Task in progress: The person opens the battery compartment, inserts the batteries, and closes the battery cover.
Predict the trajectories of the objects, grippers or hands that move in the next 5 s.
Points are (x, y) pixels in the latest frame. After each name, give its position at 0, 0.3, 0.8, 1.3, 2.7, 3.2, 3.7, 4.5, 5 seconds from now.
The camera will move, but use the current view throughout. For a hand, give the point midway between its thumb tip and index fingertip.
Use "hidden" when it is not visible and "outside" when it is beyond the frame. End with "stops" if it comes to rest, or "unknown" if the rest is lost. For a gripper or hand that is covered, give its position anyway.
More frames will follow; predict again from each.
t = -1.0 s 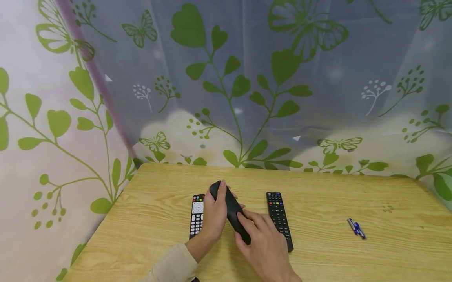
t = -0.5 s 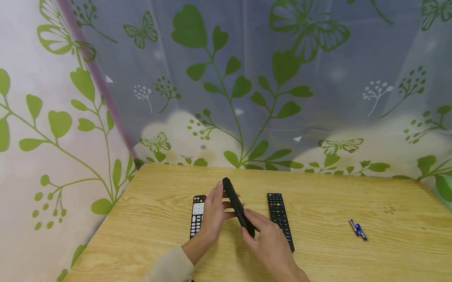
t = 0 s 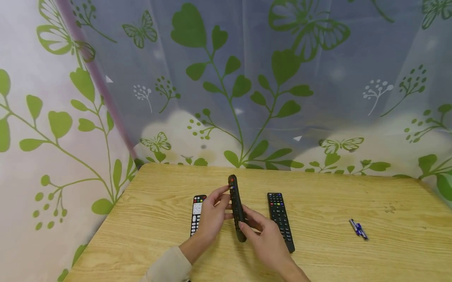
rounded black remote control: (237, 208) (237, 209) (236, 213) (235, 219) (231, 223) (231, 223) (231, 213) stops
left hand: (230, 188) (228, 191) (225, 196) (226, 201) (224, 206) (225, 203) (230, 193) (257, 195) (269, 200)
right hand: (238, 209) (241, 208) (240, 211) (238, 217) (235, 216) (237, 217) (255, 207) (304, 203) (321, 211)

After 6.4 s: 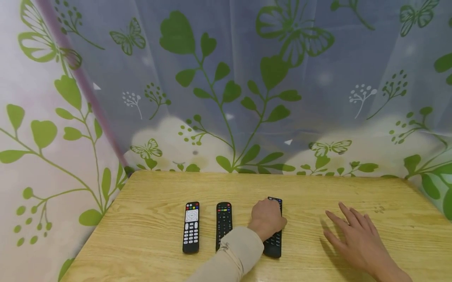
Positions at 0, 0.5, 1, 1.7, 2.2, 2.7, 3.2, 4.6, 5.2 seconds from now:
long rectangular black remote control: (274, 234) (273, 224) (266, 206) (255, 217) (260, 218) (260, 223) hidden (256, 219) (268, 225)
black battery cover: hidden hidden hidden (264, 234) (268, 235) (267, 238) (264, 242) (278, 237) (282, 237)
left hand: (275, 214) (272, 208) (262, 188) (256, 183) (259, 183) (259, 187) (261, 192) (266, 190) (267, 191)
right hand: (320, 219) (318, 218) (307, 212) (272, 219) (269, 223) (263, 225) (262, 225) (277, 218) (276, 225)

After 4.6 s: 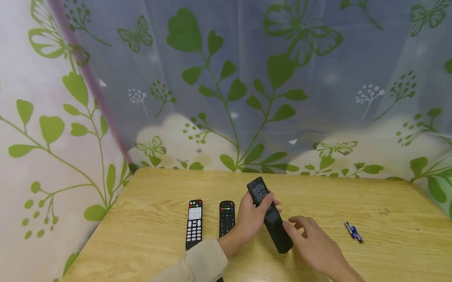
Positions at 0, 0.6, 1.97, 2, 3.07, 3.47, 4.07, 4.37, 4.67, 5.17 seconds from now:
black battery cover: (281, 237) (286, 238) (369, 213) (372, 213) (378, 226) (377, 233) hidden hidden hidden hidden
blue and silver battery: (350, 230) (350, 230) (350, 230) (350, 230) (350, 230) (350, 230) (350, 230) (348, 227) (345, 225) (342, 221)
right hand: (281, 217) (279, 225) (358, 203) (361, 203) (367, 224) (365, 216) (342, 219) (338, 223) (337, 224) (333, 220)

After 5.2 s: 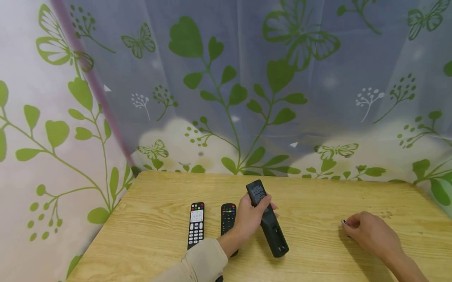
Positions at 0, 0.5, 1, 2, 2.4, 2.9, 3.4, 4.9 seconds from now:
blue and silver battery: (344, 223) (320, 229) (294, 232) (284, 239) (282, 236) (281, 235) (280, 241) (279, 242)
right hand: (335, 223) (313, 222) (288, 228) (279, 236) (279, 236) (276, 232) (273, 237) (275, 237)

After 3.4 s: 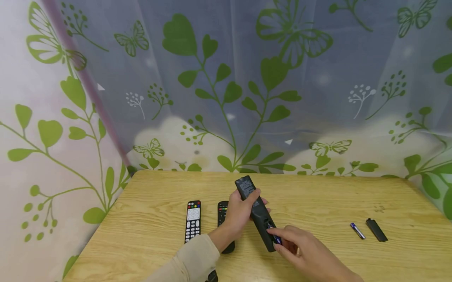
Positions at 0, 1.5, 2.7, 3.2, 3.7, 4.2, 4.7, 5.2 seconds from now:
long rectangular black remote control: (258, 214) (262, 218) (265, 220) (267, 221) (262, 217) (263, 217) (264, 219) (266, 220)
blue and silver battery: (275, 237) (274, 238) (277, 244) (280, 245) (274, 238) (276, 238) (277, 241) (279, 242)
blue and silver battery: (357, 230) (357, 230) (357, 230) (357, 230) (356, 229) (355, 228) (356, 228) (336, 224)
left hand: (258, 187) (263, 188) (265, 190) (267, 190) (261, 188) (261, 188) (263, 190) (265, 190)
right hand: (268, 233) (271, 233) (273, 227) (276, 228) (331, 211) (349, 228) (349, 228) (326, 218)

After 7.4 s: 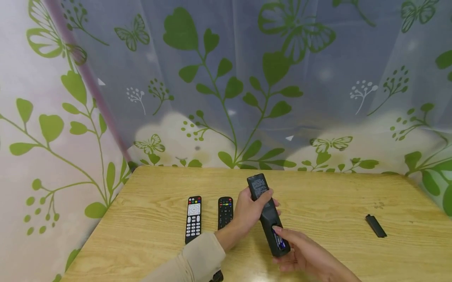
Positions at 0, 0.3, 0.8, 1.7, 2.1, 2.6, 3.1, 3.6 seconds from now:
right hand: (271, 227) (269, 233) (268, 232) (267, 233) (267, 234) (267, 234) (268, 234) (284, 228)

